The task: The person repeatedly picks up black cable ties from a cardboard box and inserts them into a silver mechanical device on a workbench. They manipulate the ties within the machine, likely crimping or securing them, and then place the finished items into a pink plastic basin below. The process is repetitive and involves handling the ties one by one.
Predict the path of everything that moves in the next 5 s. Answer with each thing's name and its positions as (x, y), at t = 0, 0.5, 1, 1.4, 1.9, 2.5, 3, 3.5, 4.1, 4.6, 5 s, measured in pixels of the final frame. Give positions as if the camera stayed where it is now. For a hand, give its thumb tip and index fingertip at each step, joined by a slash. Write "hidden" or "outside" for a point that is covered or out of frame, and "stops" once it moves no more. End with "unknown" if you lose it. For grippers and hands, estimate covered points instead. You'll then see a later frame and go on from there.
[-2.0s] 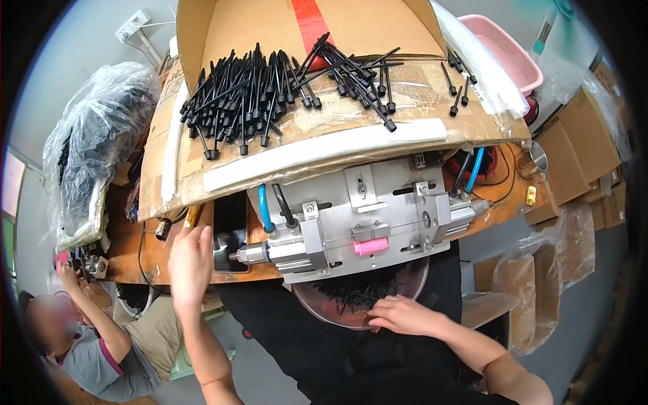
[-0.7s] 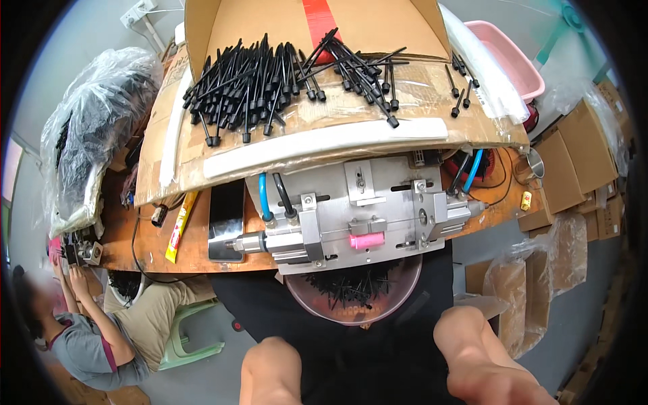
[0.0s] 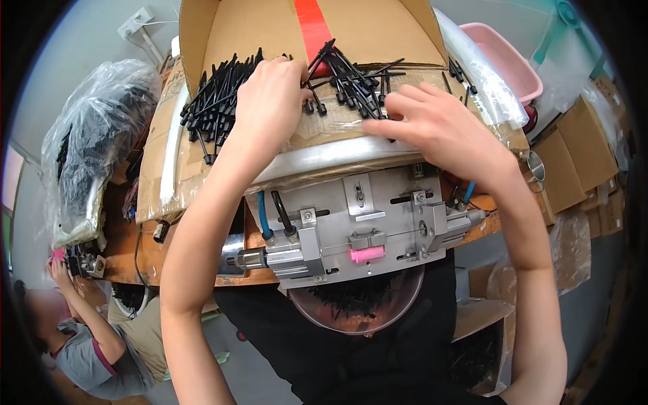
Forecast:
black cable tie: hidden (358, 36) (324, 131) (356, 240) (369, 232) hidden hidden hidden hidden hidden hidden
black cable tie: (377, 113) (414, 63) (398, 29) (503, 102) (515, 141) (373, 243) (369, 248) hidden hidden hidden hidden
black cable tie: hidden hidden hidden hidden hidden hidden hidden (304, 82) (363, 231) (366, 232) hidden
black cable tie: hidden hidden hidden hidden hidden hidden hidden (374, 75) (475, 154) (434, 240) (370, 241)
left hand: (302, 89)/(300, 79) (332, 62)/(329, 46) (295, 166)/(313, 145) (352, 300)/(357, 259) (361, 288)/(370, 247) (349, 308)/(347, 266) (313, 257)/(314, 213) (296, 130)/(305, 117) (363, 291)/(370, 247) (363, 292)/(369, 246) (349, 313)/(349, 268)
right hand: (409, 128)/(385, 121) (434, 99)/(420, 76) (416, 56)/(403, 50) (518, 107)/(494, 85) (520, 191)/(507, 163) (377, 291)/(377, 254) (386, 261)/(376, 224) (382, 87)/(384, 80) (480, 150)/(463, 126) (423, 264)/(421, 244) (379, 286)/(373, 251)

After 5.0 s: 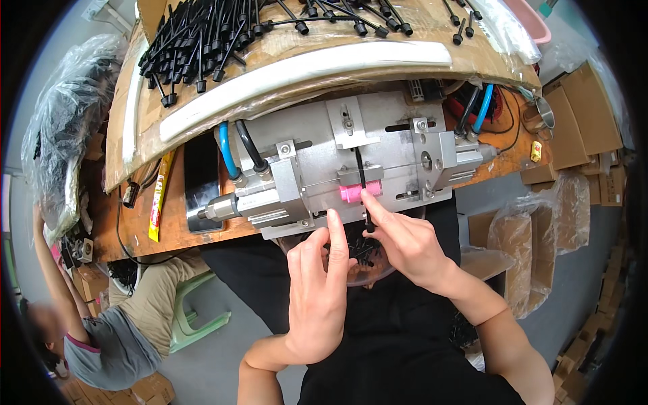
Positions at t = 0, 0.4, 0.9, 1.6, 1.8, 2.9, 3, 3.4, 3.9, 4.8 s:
black cable tie: (361, 177) (366, 193) hidden hidden hidden hidden hidden hidden hidden hidden
black cable tie: hidden hidden (304, 42) (360, 168) (353, 168) hidden hidden hidden hidden hidden
black cable tie: hidden hidden outside (456, 24) (490, 50) hidden hidden hidden hidden hidden
black cable tie: hidden hidden hidden (246, 64) (246, 64) (289, 48) (285, 50) (277, 43) (356, 167) (366, 188)
black cable tie: hidden hidden hidden hidden hidden outside outside outside (505, 48) (384, 179)
left hand: (342, 265)/(338, 211) (275, 85)/(291, 58) (259, 77)/(271, 54) (361, 233)/(365, 185) (355, 233)/(357, 184) (280, 36)/(273, 31) (277, 40)/(270, 38) (311, 41)/(275, 37) (357, 236)/(366, 185) (354, 253)/(353, 198)
right hand: (375, 232)/(366, 189) (407, 167)/(399, 124) (405, 3)/outside outside (459, 133)/(462, 103) (357, 10)/outside (351, 14)/(348, 4) outside (535, 102)/(513, 63) (389, 236)/(391, 196)

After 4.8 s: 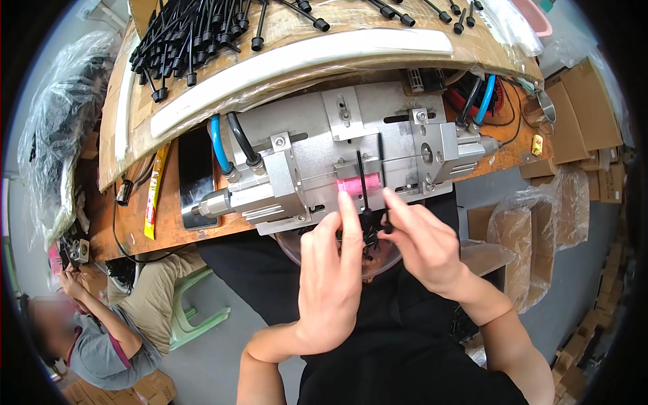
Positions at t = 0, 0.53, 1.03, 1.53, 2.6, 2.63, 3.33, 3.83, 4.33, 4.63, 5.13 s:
black cable tie: (382, 172) (358, 174) (369, 295) (459, 204) hidden hidden hidden hidden hidden hidden hidden
black cable tie: hidden hidden hidden hidden outside outside (271, 28) (351, 165) (356, 158) (356, 160) hidden
black cable tie: hidden hidden hidden hidden hidden hidden hidden hidden (524, 48) (434, 167) (358, 169)
left hand: (352, 248)/(349, 193) (337, 246)/(334, 192) (330, 253)/(345, 285) (460, 261)/(478, 225) outside outside (248, 96)/(256, 67) (351, 240)/(356, 190) (355, 228)/(362, 177) (355, 233)/(356, 178) (338, 252)/(322, 202)
right hand: (387, 231)/(388, 190) (372, 235)/(365, 190) (388, 310)/(370, 314) (449, 272)/(449, 241) (476, 37)/(481, 36) (464, 27)/(470, 26) outside unknown

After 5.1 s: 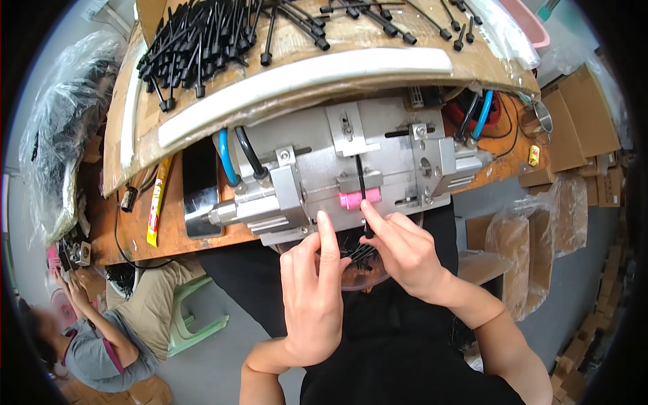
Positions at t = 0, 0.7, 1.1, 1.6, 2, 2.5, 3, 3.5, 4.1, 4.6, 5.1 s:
black cable tie: (269, 33) (301, 46) (312, 135) (360, 172) (366, 199) hidden hidden hidden hidden hidden hidden
black cable tie: hidden hidden hidden (498, 25) (373, 193) (362, 183) (366, 194) (366, 194) hidden hidden hidden
black cable tie: hidden hidden (274, 38) (274, 38) (281, 31) (290, 23) (298, 15) (305, 106) (357, 174) hidden hidden
black cable tie: hidden hidden hidden hidden hidden hidden outside (392, 26) (480, 113) (362, 180) hidden
black cable tie: hidden hidden hidden hidden hidden hidden hidden (277, 42) (277, 42) (277, 42) (308, 28)
left hand: (341, 263)/(328, 214) (309, 86)/(313, 65) (321, 226)/(325, 162) (358, 239)/(366, 190) (351, 40)/(341, 23) (308, 43)/(303, 30) (287, 45)/(293, 29) (323, 201)/(332, 143) (355, 244)/(360, 191) (337, 256)/(335, 202) (287, 62)/(281, 53)
right hand: (369, 239)/(365, 199) outside (360, 16)/(344, 9) (490, 71)/(485, 43) (381, 243)/(377, 204) (371, 242)/(361, 199) (355, 8)/outside outside (453, 183)/(465, 141) (372, 240)/(363, 197) outside

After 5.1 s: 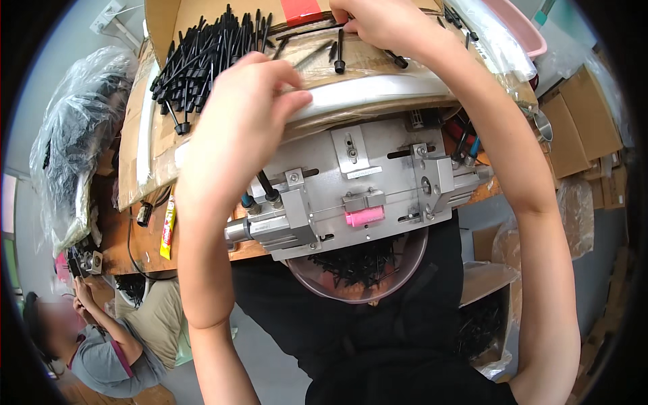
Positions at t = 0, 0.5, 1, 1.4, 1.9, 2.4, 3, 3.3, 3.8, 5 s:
black cable tie: (309, 58) (289, 55) (311, 77) (288, 73) (362, 194) (367, 219) hidden hidden hidden hidden
black cable tie: (312, 29) hidden hidden hidden (508, 92) (373, 213) hidden hidden hidden hidden
black cable tie: hidden hidden (276, 60) (276, 60) (276, 60) (276, 60) (269, 60) (299, 92) (361, 192) hidden
left hand: (290, 90)/(285, 81) (259, 78)/(269, 62) (261, 104)/(275, 89) (247, 132)/(272, 85) (360, 254)/(365, 209) (352, 275)/(347, 225) (252, 91)/(256, 85) (300, 173)/(304, 124) (359, 254)/(364, 208) (261, 121)/(268, 103)
right hand: (352, 22)/(349, 17) outside (503, 0)/outside (521, 27)/(499, 14) (541, 146)/(523, 109) (382, 257)/(380, 222) (425, 126)/(419, 106) (454, 66)/(446, 50) (499, 111)/(487, 96) (345, 16)/(346, 15)

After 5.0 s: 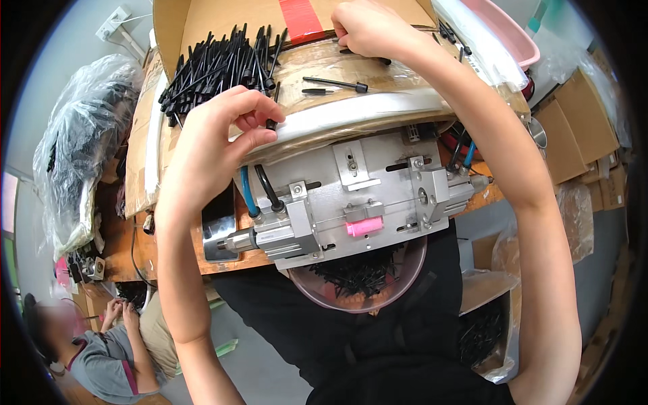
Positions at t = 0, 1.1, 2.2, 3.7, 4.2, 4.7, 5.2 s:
black cable tie: (275, 103) (381, 201) (363, 207) hidden hidden hidden hidden
black cable tie: (336, 83) (336, 83) (336, 83) (395, 178) (370, 211) (362, 203) hidden
left hand: (268, 135)/(275, 118) (355, 269)/(378, 230) (362, 265)/(365, 220) (368, 248)/(383, 212) (380, 271)/(377, 231) (368, 263)/(367, 219) (380, 58)/(374, 47)
right hand: (347, 33)/(348, 32) (387, 168)/(377, 174) (431, 203)/(416, 197) (405, 154)/(393, 150) (400, 182)/(389, 176) (403, 135)/(393, 129) (439, 26)/(435, 18)

